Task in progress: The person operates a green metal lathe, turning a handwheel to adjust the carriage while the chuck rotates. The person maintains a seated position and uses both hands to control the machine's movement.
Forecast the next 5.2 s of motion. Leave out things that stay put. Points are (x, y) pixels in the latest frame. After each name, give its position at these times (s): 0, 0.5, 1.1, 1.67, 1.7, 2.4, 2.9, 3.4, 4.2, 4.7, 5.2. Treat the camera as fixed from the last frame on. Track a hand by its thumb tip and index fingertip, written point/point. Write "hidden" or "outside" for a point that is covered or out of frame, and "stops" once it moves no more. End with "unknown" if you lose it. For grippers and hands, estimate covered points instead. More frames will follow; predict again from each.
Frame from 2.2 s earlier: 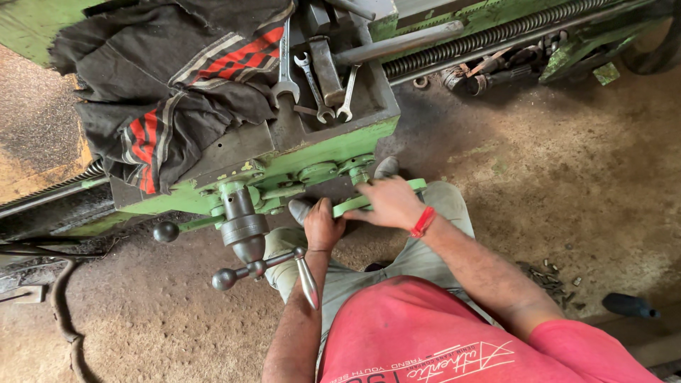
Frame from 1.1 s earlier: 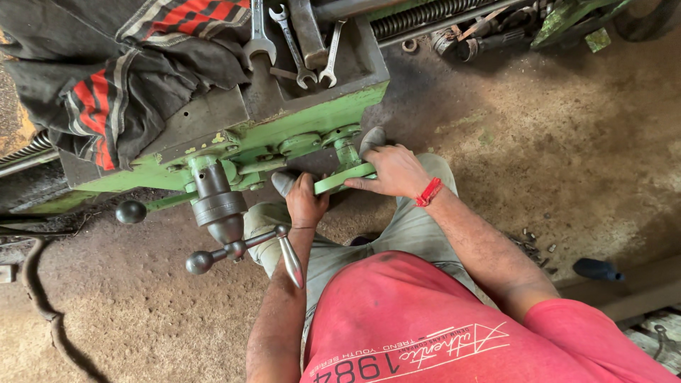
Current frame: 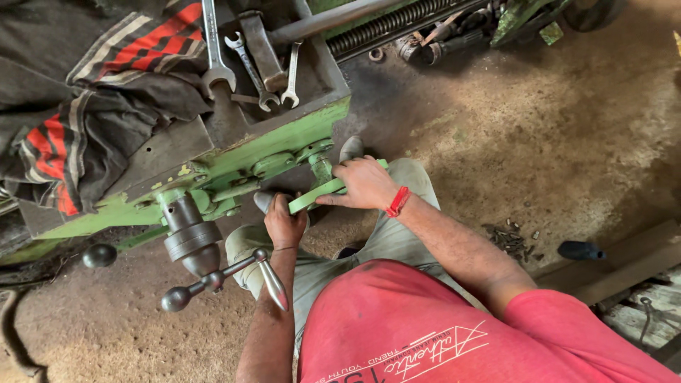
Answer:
right hand: (321, 204)/(342, 181) (318, 206)/(343, 183) (316, 206)/(341, 182) (315, 207)/(338, 182) (315, 207)/(338, 182) (313, 207)/(337, 183) (311, 207)/(334, 181) (309, 208)/(332, 182) (306, 209)/(329, 184) stops

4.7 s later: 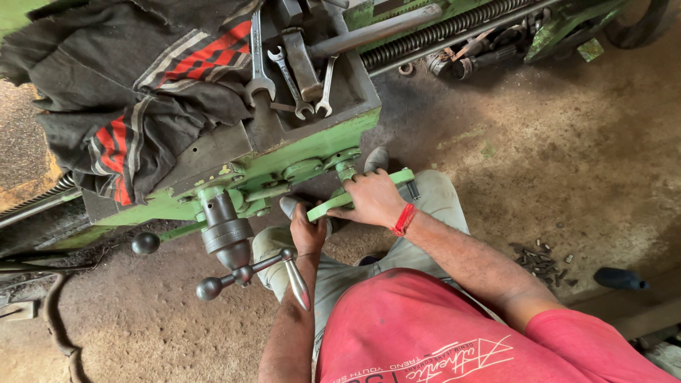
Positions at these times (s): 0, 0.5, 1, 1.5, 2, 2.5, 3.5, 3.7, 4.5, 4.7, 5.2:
left hand: (323, 207)/(311, 206) (324, 206)/(310, 209) (323, 207)/(308, 209) (322, 213)/(301, 202) (339, 221)/(320, 196) (335, 206)/(323, 189) (334, 200)/(323, 193) (334, 201)/(323, 194) (333, 201)/(322, 195) stops
right hand: (331, 216)/(354, 193) (330, 217)/(353, 195) (328, 216)/(353, 196) (326, 217)/(349, 197) (327, 214)/(326, 170) (318, 214)/(322, 168) (362, 202)/(375, 186) (359, 203)/(380, 188) (357, 205)/(376, 189) stops

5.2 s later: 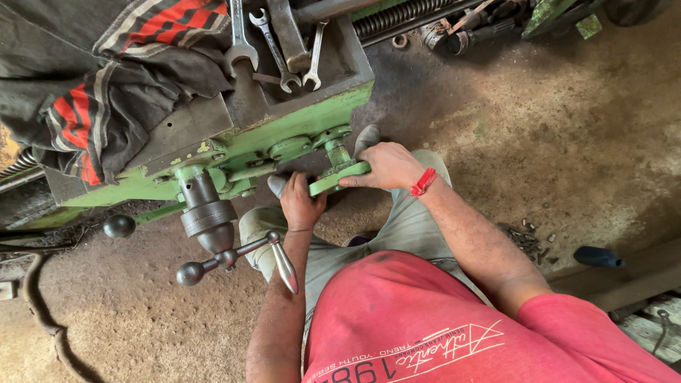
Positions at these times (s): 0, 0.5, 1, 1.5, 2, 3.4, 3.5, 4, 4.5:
right hand: (343, 186)/(369, 170) (340, 187)/(367, 172) (338, 188)/(362, 171) (336, 188)/(365, 173) (335, 189)/(361, 172) (329, 192)/(360, 175) stops

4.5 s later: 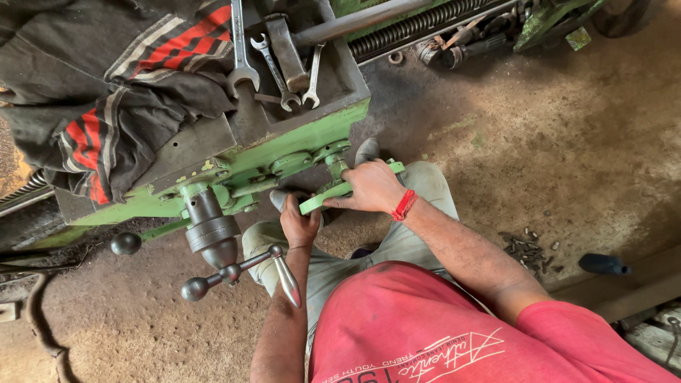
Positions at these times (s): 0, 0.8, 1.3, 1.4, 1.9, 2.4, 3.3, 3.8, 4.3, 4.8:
green carriage handwheel: (344, 189) (342, 191) (341, 192) (340, 191) (339, 191) (338, 192) (336, 192) (334, 191) (349, 170) (359, 156)
left hand: (315, 198)/(305, 198) (316, 199)/(304, 200) (316, 201)/(303, 201) (315, 200)/(303, 200) (314, 200)/(302, 200) (314, 202)/(302, 201) (315, 202)/(300, 201) (315, 203)/(288, 191) (336, 188)/(319, 175) (336, 168)/(328, 162)
right hand: (327, 206)/(357, 188) (324, 209)/(354, 190) (322, 210)/(352, 191) (322, 209)/(350, 189) (320, 209)/(349, 189) (319, 209)/(348, 190) (317, 210)/(346, 192) (316, 208)/(344, 192) (328, 189)/(348, 169) (333, 173)/(341, 142)

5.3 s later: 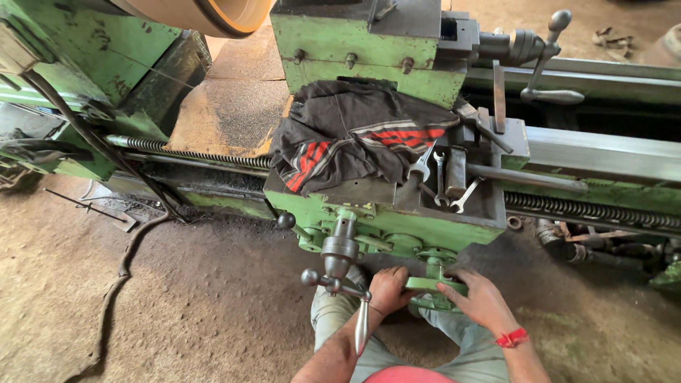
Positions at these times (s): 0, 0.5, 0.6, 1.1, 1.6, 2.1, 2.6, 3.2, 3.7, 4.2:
green carriage handwheel: (435, 289) (439, 289) (439, 288) (433, 289) (433, 285) (434, 285) (432, 284) (431, 284) (430, 286) (415, 295)
left hand: (419, 291)/(405, 278) (418, 287)/(407, 276) (418, 287)/(406, 276) (408, 287)/(399, 276) (409, 283)/(401, 274) (411, 283)/(402, 272) (409, 281)/(401, 271) (408, 281)/(400, 271) (407, 282)/(398, 273) (382, 295)/(373, 285)
right hand: (440, 287)/(447, 273) (454, 290)/(465, 273) (452, 290)/(464, 277) (442, 292)/(459, 281) (444, 288)/(457, 279) (444, 287)/(459, 275) (442, 287)/(458, 275) (440, 287)/(459, 275) (438, 289)/(456, 276) (409, 301)/(434, 286)

